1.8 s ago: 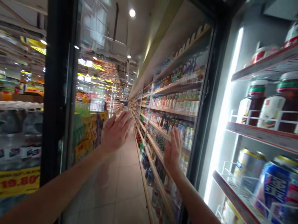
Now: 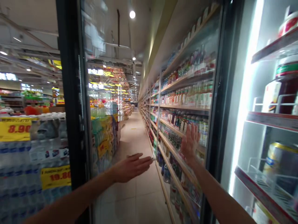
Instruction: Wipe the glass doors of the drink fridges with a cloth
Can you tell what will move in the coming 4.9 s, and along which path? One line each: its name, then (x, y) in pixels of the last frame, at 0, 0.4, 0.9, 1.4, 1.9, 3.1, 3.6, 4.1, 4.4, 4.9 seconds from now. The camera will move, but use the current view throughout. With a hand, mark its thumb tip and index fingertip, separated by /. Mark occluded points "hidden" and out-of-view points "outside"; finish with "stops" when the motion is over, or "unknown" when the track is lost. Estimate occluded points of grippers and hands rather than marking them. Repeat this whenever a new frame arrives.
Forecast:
small pale cleaning cloth: (148, 160) (136, 158) (118, 115) (116, 106) (157, 112) (145, 111) (201, 98) (187, 91) (164, 111) (185, 119)
left hand: (140, 159)/(149, 155) (127, 160)/(137, 155) (121, 128)/(125, 116) (125, 127)/(130, 115) (155, 116)/(161, 109) (140, 134)/(131, 113) (141, 135)/(134, 114) (142, 135)/(136, 113) (140, 133)/(134, 113) (139, 134)/(133, 118)
right hand: (184, 136)/(188, 125) (184, 136)/(188, 125) (165, 133)/(167, 121) (158, 132)/(159, 120) (171, 129)/(172, 117) (148, 117)/(147, 107) (205, 96)/(209, 88) (182, 107)/(181, 97) (170, 121)/(164, 111) (180, 131)/(180, 120)

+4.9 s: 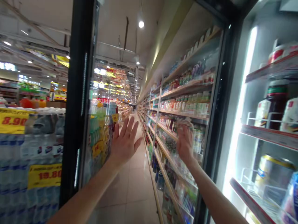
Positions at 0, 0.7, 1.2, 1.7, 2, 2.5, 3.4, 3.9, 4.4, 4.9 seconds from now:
small pale cleaning cloth: (185, 126) (162, 144) (175, 146) (175, 140) (167, 153) (187, 152) (173, 161) (179, 159) (203, 140) (187, 126)
left hand: (141, 137)/(138, 121) (142, 154)/(142, 139) stops
right hand: (180, 138)/(180, 127) (167, 153)/(166, 142) (169, 158)/(167, 148) (164, 152)/(169, 141) (163, 160)/(163, 150) (173, 162)/(176, 152) (172, 170)/(170, 161) (179, 165)/(175, 155) (189, 149)/(191, 139) (182, 137)/(181, 127)

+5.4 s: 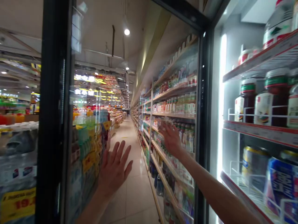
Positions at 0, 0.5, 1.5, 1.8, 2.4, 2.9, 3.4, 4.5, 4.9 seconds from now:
small pale cleaning cloth: (165, 126) (191, 106) (138, 95) (156, 82) (140, 105) (181, 108) (181, 108) (190, 108) (179, 104)
left hand: (132, 160)/(130, 146) (132, 159)/(130, 146) (116, 119)/(108, 101) (116, 119)/(108, 102) (116, 119)/(108, 103) (115, 119)/(109, 103) (114, 119)/(108, 102) (117, 124)/(118, 108) (117, 124)/(118, 108)
right hand: (169, 131)/(164, 122) (180, 112)/(178, 102) (146, 108)/(138, 96) (149, 98)/(144, 85) (150, 112)/(139, 104) (171, 117)/(169, 106) (172, 118)/(172, 107) (175, 115)/(175, 104) (167, 112)/(167, 100)

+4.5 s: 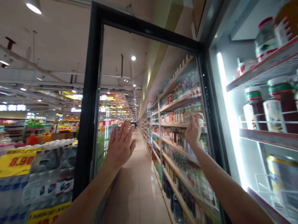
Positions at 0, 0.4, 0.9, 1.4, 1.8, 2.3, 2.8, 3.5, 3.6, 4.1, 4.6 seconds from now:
small pale cleaning cloth: (197, 119) (186, 116) (169, 110) (164, 109) (159, 125) (153, 115) (122, 99) (136, 124) (130, 118) (160, 149) (158, 137)
left hand: (133, 140)/(134, 126) (133, 140)/(134, 126) (133, 140)/(133, 125) (160, 117)/(161, 110) (150, 125)/(154, 119) (153, 121)/(156, 113) (134, 117)/(137, 106) (137, 138)/(142, 129) (139, 136)/(142, 126) (153, 150)/(158, 143) (153, 147)/(159, 140)
right hand: (184, 127)/(183, 116) (176, 125)/(175, 114) (164, 118)/(167, 107) (172, 122)/(175, 109) (169, 125)/(172, 112) (172, 129)/(173, 117) stops

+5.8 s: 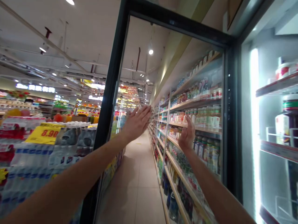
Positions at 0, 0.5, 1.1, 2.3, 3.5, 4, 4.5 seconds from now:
small pale cleaning cloth: (148, 111) (164, 142) (148, 112) (169, 142) (150, 105) (171, 143) (150, 114)
left hand: (152, 131)/(158, 123) (159, 143)/(166, 136) (152, 131)/(157, 122) (163, 143)/(173, 139) (154, 125)/(160, 117) (165, 145)/(173, 140) (155, 134)/(160, 125)
right hand: (185, 128)/(187, 117) (185, 128)/(187, 117) (185, 128)/(187, 117) (186, 128)/(186, 117) (187, 129)/(187, 117) (188, 129)/(188, 118) (177, 129)/(180, 118)

